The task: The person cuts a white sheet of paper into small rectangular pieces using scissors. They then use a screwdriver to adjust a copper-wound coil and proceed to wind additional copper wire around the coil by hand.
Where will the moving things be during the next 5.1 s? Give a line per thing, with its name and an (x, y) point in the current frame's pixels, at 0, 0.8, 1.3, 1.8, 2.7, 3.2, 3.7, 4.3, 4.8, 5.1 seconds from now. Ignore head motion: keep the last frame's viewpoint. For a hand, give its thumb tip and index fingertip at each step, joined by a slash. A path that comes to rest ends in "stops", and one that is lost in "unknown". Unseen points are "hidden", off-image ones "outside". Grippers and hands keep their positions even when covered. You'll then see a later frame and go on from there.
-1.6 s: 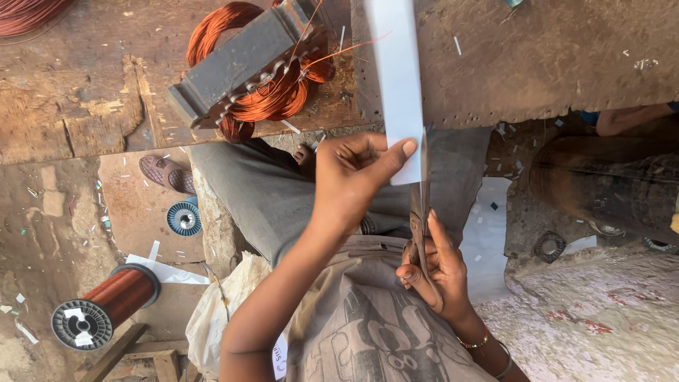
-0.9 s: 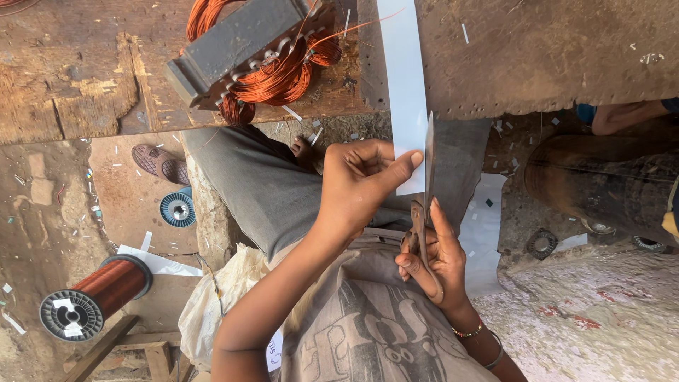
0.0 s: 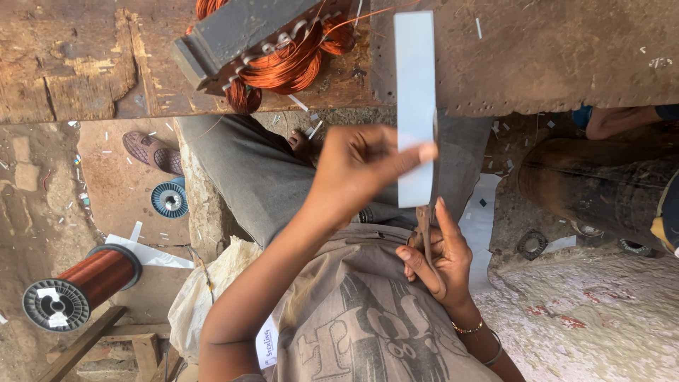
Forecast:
large metal scissors: (425, 214) (442, 176) (441, 187) (523, 175) (461, 134) (474, 137) (471, 139) (471, 142) (474, 142) (423, 131)
white paper strip: (416, 108) (425, 165) (426, 170) (373, 147) (325, 160) (144, 138) (153, 147) (160, 142) (328, 126) (344, 49)
left hand: (418, 149)/(416, 157) (430, 185)/(425, 204) (432, 195)/(430, 210) (373, 151)/(381, 155) (377, 158)/(377, 151) (165, 107)/(172, 104) (175, 113)/(188, 109) (178, 111)/(191, 102) (398, 113)/(411, 126) (425, 21)/(424, 38)
right hand: (404, 249)/(439, 200) (405, 238)/(443, 184) (407, 237)/(437, 182) (459, 221)/(546, 172) (432, 180)/(485, 125) (429, 174)/(493, 121) (422, 177)/(492, 129) (424, 180)/(496, 137) (436, 191)/(499, 137) (408, 217)/(437, 153)

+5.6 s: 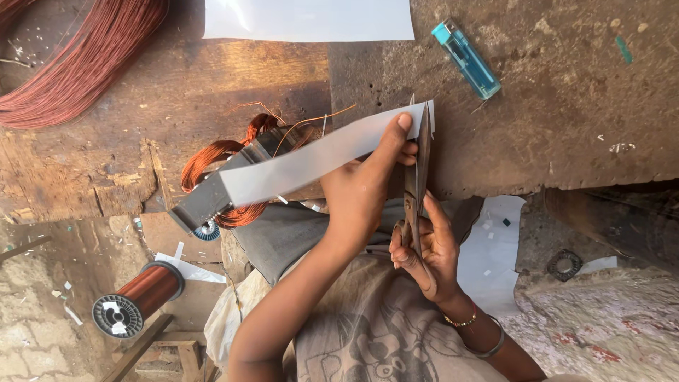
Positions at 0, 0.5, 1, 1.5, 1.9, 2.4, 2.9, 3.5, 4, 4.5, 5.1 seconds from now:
large metal scissors: (414, 199) (413, 202) (477, 209) (536, 179) (428, 208) (425, 200) (540, 189) (429, 205) (428, 205) (540, 187) (423, 202)
white paper strip: (327, 154) (327, 150) (331, 229) (369, 215) (366, 141) (358, 133) (381, 222) (374, 136) (361, 137) (392, 193) (376, 123)
left hand: (401, 124)/(406, 126) (398, 119)/(402, 122) (412, 202)/(412, 204) (418, 202)/(419, 205) (420, 115)/(420, 126) (418, 106)/(420, 120) (429, 224)/(427, 224) (424, 117)/(424, 123) (419, 122)/(418, 130) (430, 188)/(428, 192) (419, 106)/(418, 111)
right hand: (398, 252)/(427, 194) (398, 250)/(424, 192) (438, 254)/(496, 187) (463, 223)/(567, 178) (412, 262)/(442, 204) (406, 242)/(440, 187) (468, 233)/(573, 189) (413, 251)/(443, 193) (411, 252)/(449, 191) (469, 230)/(567, 191) (403, 248)/(439, 189)

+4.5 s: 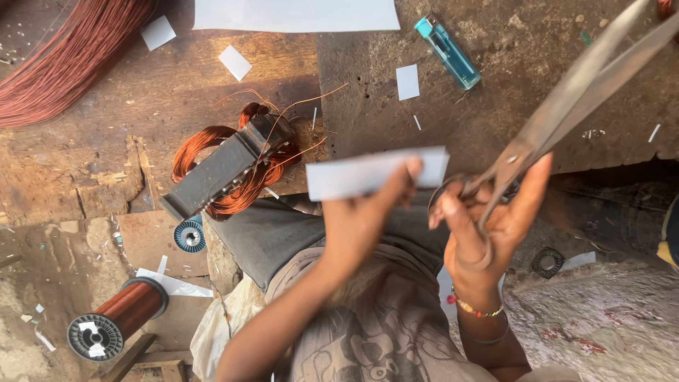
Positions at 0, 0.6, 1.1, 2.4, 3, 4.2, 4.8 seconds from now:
large metal scissors: (512, 160) (407, 186) (453, 188) (408, 183) (511, 155) (412, 178) (448, 186)
white paper strip: (375, 174) (356, 108) (351, 168) (361, 99) (398, 200) (365, 100) (394, 113)
left hand: (410, 166)/(409, 171) (394, 88)/(395, 95) (394, 157)/(394, 162) (392, 83)/(396, 93) (413, 198)/(413, 200) (396, 93)/(396, 105) (397, 118)/(399, 125)
right hand: (450, 206)/(538, 162) (391, 231)/(421, 172) (418, 231)/(469, 166) (392, 226)/(422, 170) (447, 204)/(538, 151) (395, 230)/(430, 170) (425, 229)/(470, 164)

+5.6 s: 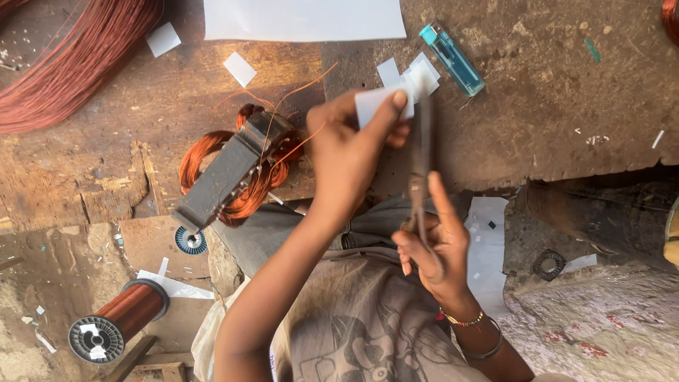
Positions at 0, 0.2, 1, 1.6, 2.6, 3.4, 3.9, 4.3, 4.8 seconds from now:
large metal scissors: (418, 187) (498, 186) (416, 188) (482, 192) (415, 180) (437, 195) (436, 196) (424, 225) (413, 232)
white paper strip: (382, 106) (408, 202) (406, 95) (410, 171) (412, 85) (403, 139) (407, 158) (397, 162) (402, 166)
left hand: (396, 105)/(400, 117) (421, 201)/(421, 204) (400, 89)/(402, 100) (405, 172)/(406, 179) (405, 79)/(406, 87) (396, 150)/(397, 119) (394, 158)/(391, 145) (392, 163)/(394, 159) (394, 167)/(397, 161)
right hand: (403, 236)/(435, 175) (446, 227)/(527, 172) (399, 233)/(430, 175) (440, 232)/(505, 172) (401, 224)/(430, 166) (420, 239)/(454, 182) (416, 243)/(450, 188) (409, 286)/(438, 221) (399, 290)/(429, 227)

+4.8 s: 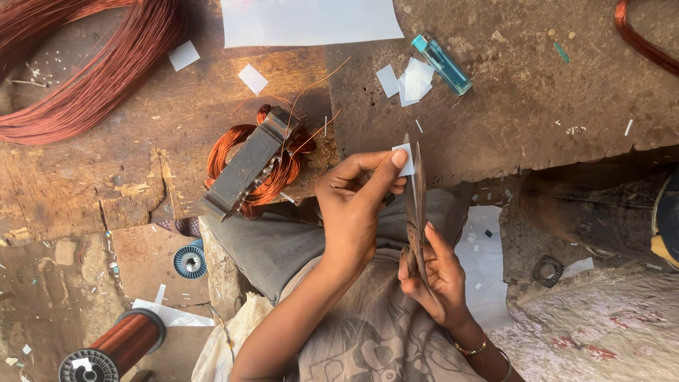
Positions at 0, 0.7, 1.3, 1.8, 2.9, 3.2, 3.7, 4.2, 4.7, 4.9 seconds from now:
large metal scissors: (415, 230) (528, 160) (531, 74) (531, 74) (531, 74) (531, 74) (531, 74) (531, 74) (531, 74) (523, 156)
white paper strip: (403, 160) (381, 83) hidden hidden hidden hidden hidden hidden hidden hidden
small white paper piece: (253, 79) (253, 79) (253, 79) (253, 79) (248, 93) (308, 86) (410, 76) hidden hidden hidden
small white paper piece: (184, 55) (184, 55) (184, 55) (184, 55) (179, 64) hidden hidden hidden (423, 165) (426, 141)
small white paper piece: hidden hidden (408, 89) (411, 112) stops
left hand: (396, 161)/(399, 157) (373, 115)/(370, 75) (389, 124)/(384, 70) (394, 126)/(390, 76) (166, 90)/(169, 71) (158, 89)/(186, 46) (175, 59)/(186, 62) (96, 161)/(80, 158) (410, 163)/(412, 148) (419, 139)/(420, 124)
right hand: (406, 285)/(430, 223) (489, 214)/(535, 176) (433, 113)/(425, 78) (444, 133)/(426, 105) (241, 100)/(239, 86) (249, 82)/(256, 82) (408, 91)/(411, 81) (422, 82)/(433, 67) (540, 169)/(553, 147) (501, 211)/(529, 181)

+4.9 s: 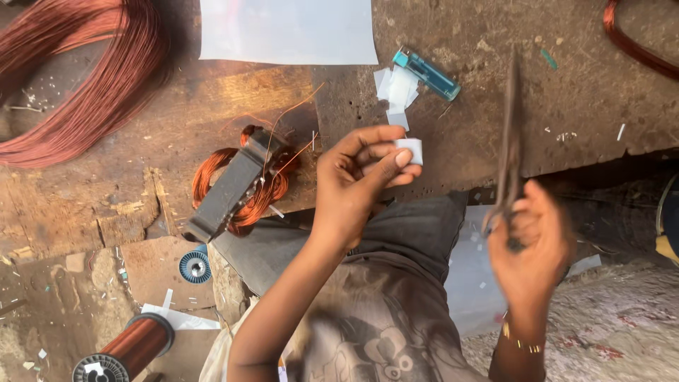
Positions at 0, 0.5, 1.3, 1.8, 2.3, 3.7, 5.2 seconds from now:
large metal scissors: (509, 164) (434, 236) (411, 242) (411, 238) (532, 127) hidden (552, 77)
small white paper piece: (410, 152) (410, 152) (407, 167) (405, 159) hidden hidden hidden
left hand: (401, 152)/(402, 137) (407, 152)/(414, 139) (401, 170)/(387, 149) (399, 159)/(390, 140) (389, 104)/(385, 83) (395, 117)/(387, 101) (400, 120)/(389, 109)
right hand: (491, 218)/(518, 187) (422, 285)/(407, 254) (394, 286)/(393, 261) (388, 278)/(396, 269) (495, 192)/(539, 157) outside outside

